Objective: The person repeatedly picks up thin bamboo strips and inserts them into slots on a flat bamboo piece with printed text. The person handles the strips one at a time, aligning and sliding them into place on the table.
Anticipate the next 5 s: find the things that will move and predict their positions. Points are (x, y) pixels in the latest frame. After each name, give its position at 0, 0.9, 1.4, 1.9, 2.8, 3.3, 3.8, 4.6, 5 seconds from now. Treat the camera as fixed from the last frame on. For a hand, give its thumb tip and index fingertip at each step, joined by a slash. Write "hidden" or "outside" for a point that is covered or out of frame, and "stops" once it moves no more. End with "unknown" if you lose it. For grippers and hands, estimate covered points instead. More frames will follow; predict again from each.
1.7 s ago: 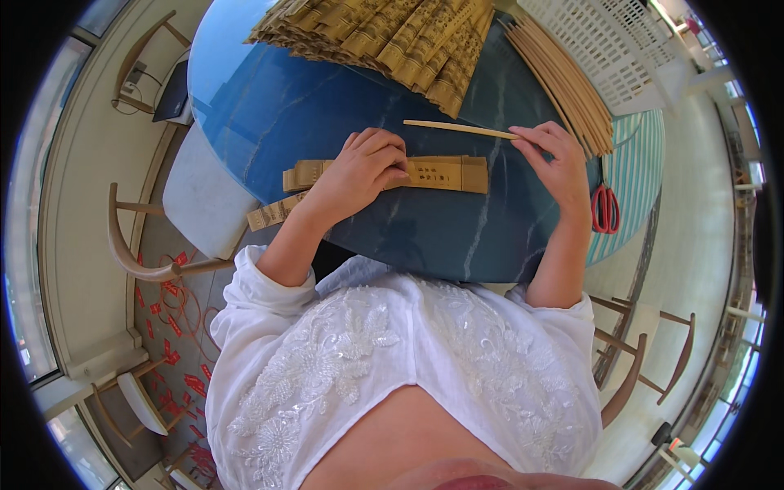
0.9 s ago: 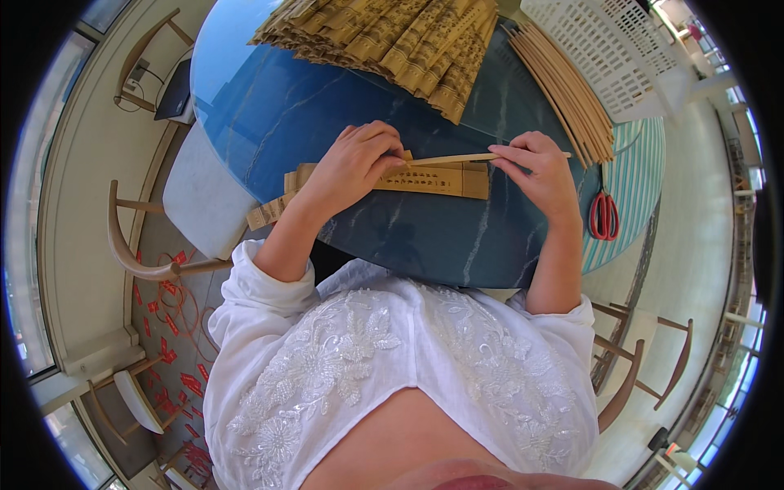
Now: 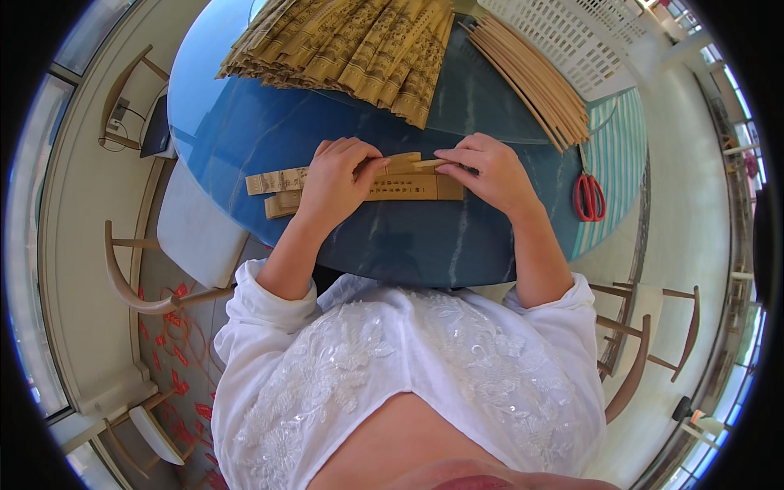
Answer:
printed tan folded fan sleeve: (333, 173) (326, 171) (341, 178) (330, 176) (321, 175) (319, 176) (317, 175) (319, 177) (333, 181)
thin bamboo strip: (429, 163) (425, 163) (422, 177) hidden hidden hidden hidden hidden hidden
thin bamboo strip: hidden hidden hidden hidden (549, 45) (508, 141) (455, 140) (424, 158) (424, 167)
left hand: (381, 160)/(374, 160) (367, 160)/(365, 159) (388, 173)/(383, 173) (378, 167)/(373, 168) (372, 160)/(366, 158) (372, 157)/(365, 159) (367, 155)/(362, 157) (375, 161)/(373, 160) (385, 167)/(380, 167)
right hand: (449, 167)/(443, 151) (458, 160)/(448, 156) (430, 183)/(425, 180) (530, 118)/(538, 110) (616, 127)/(595, 118) (602, 117)/(578, 137) (521, 114)/(505, 132) (451, 151)/(445, 151) (435, 171)/(420, 162)

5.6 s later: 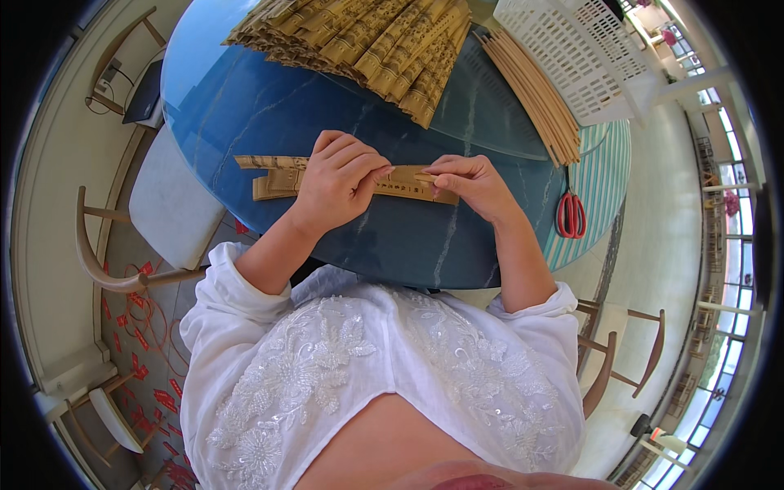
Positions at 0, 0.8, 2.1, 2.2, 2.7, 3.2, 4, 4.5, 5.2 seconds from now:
printed tan folded fan sleeve: (333, 167) (365, 152) (372, 7) (372, 7) hidden hidden hidden hidden hidden
printed tan folded fan sleeve: (377, 185) (377, 185) (377, 185) (377, 185) (366, 181) (365, 176) (338, 177) (331, 178) (318, 186)
thin bamboo strip: hidden hidden hidden hidden hidden hidden (560, 81) (501, 152) (496, 156)
left hand: (388, 169)/(383, 168) (368, 146)/(360, 143) (351, 55)/(342, 42) (351, 56)/(341, 43) (371, 194)/(376, 167) (350, 186)/(354, 161) (314, 180)/(311, 176) (332, 172)/(325, 157) (397, 176)/(398, 162)
right hand: (431, 183)/(420, 174) (461, 152)/(448, 142) (530, 130)/(540, 121) (531, 132)/(542, 123) (533, 136)/(541, 133) (540, 133)/(546, 137) (602, 151)/(588, 136) (581, 132)/(555, 144) (575, 130)/(552, 145)

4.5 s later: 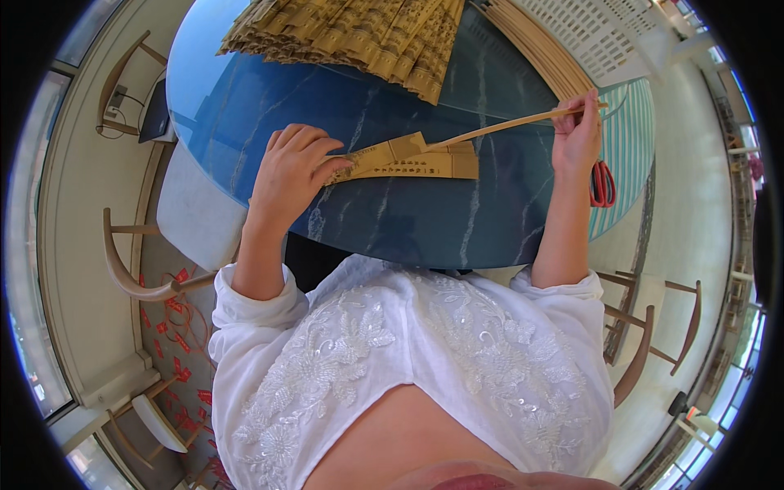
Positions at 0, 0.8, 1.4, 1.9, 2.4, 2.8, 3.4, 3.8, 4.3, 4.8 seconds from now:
printed tan folded fan sleeve: (343, 167) (332, 177) (332, 176) (331, 176) (334, 175) (336, 175) (339, 170) (336, 172) (332, 166) (359, 133)
thin bamboo strip: (517, 121) (512, 125) (513, 125) (513, 123) (514, 122) (515, 121) (512, 121) (503, 123) (468, 120) (479, 110)
left hand: (344, 160)/(335, 147) (412, 157)/(412, 143) (412, 156)/(411, 149) (411, 154)/(410, 150) (413, 149)/(410, 143) (415, 145)/(410, 140) (414, 139)/(413, 133) (415, 139)/(416, 131) (413, 128)/(412, 119) (397, 115)/(387, 119)
right hand: (597, 92)/(572, 107) (591, 91)/(569, 109) (590, 90)/(567, 108) (589, 90)/(566, 108) (592, 91)/(569, 108) (592, 92)/(568, 107) (594, 95)/(571, 108) (587, 93)/(564, 107) (534, 85)/(513, 104) (545, 86)/(520, 102)

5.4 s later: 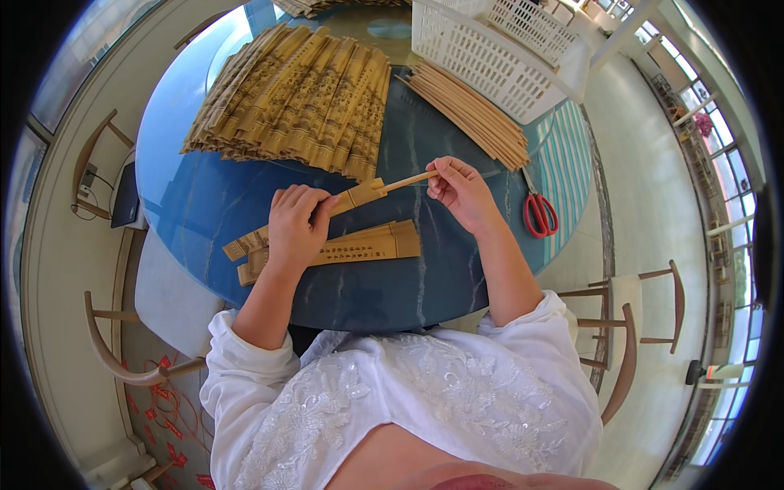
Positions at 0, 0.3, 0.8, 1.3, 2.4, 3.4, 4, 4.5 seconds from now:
thin bamboo strip: (398, 185) (391, 201) (391, 202) (390, 204) hidden hidden hidden hidden
thin bamboo strip: hidden hidden hidden hidden hidden (479, 150) (474, 169) (429, 168)
left hand: (335, 197)/(326, 202) (348, 207)/(339, 210) (347, 207)/(339, 210) (346, 208)/(339, 212) (342, 202)/(334, 208) (344, 202)/(334, 207) (338, 199)/(329, 204) (338, 198)/(329, 204)
right hand: (441, 160)/(430, 166) (394, 201)/(385, 200) (399, 201)/(388, 201) (397, 208)/(388, 207) (480, 155)/(485, 153) (568, 158)/(552, 165) (564, 150)/(549, 159) (493, 140)/(488, 152)

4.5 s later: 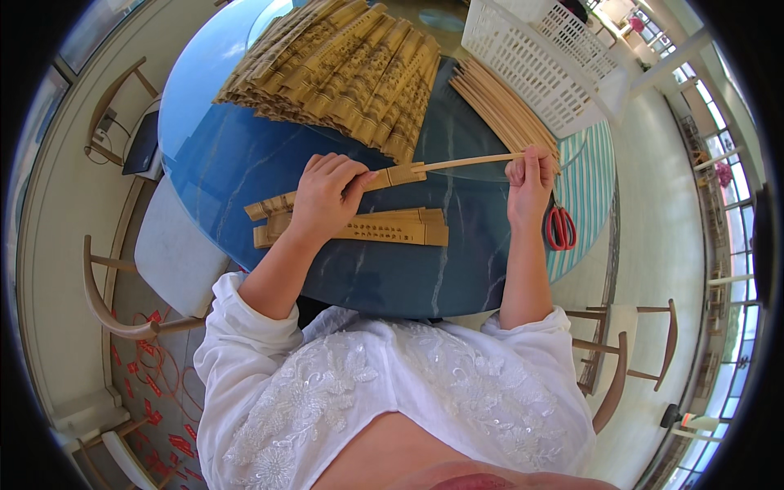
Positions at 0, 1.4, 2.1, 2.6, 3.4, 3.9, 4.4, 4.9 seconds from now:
printed tan folded fan sleeve: (336, 189) (341, 193) (333, 214) (339, 215) (409, 78) (360, 66) (365, 64) (371, 67)
thin bamboo strip: (466, 162) (431, 186) hidden hidden hidden hidden hidden hidden
left hand: (372, 174)/(362, 178) (376, 184)/(366, 187) (391, 195)/(379, 191) (389, 203)/(376, 200) (313, 126)/(317, 122) (318, 97)/(313, 82) (326, 97)/(328, 84) (346, 110)/(337, 87)
right hand: (532, 146)/(525, 157) (454, 184)/(431, 177) (411, 222)/(405, 210) (409, 225)/(403, 210) (522, 142)/(516, 133) (508, 156)/(518, 145) (510, 160)/(519, 149) (510, 160)/(517, 158)

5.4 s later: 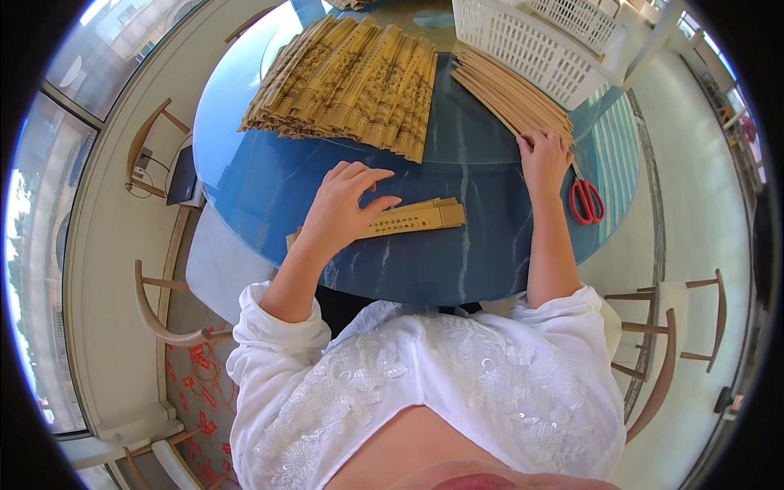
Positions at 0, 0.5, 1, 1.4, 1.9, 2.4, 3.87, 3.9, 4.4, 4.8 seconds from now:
printed tan folded fan sleeve: (382, 225) (378, 221) (381, 221) (370, 225) (347, 230) stops
thin bamboo strip: hidden hidden hidden hidden (459, 85) (452, 122) (494, 170) stops
left hand: (393, 200)/(387, 174) (387, 228)/(385, 203) (395, 229)/(395, 202) (386, 227)/(385, 218) (346, 244)/(353, 229) (412, 243)/(415, 222) (416, 231)/(418, 223) (416, 231)/(418, 224) (408, 213)/(407, 208) (413, 229)/(412, 222)
right hand: (522, 140)/(527, 138) (529, 127)/(534, 128) (536, 126)/(538, 125) (532, 124)/(534, 123) (497, 136)/(494, 129) (527, 130)/(513, 126) (543, 116)/(530, 130) (543, 116)/(530, 129) (537, 119)/(524, 132) (545, 119)/(532, 131)

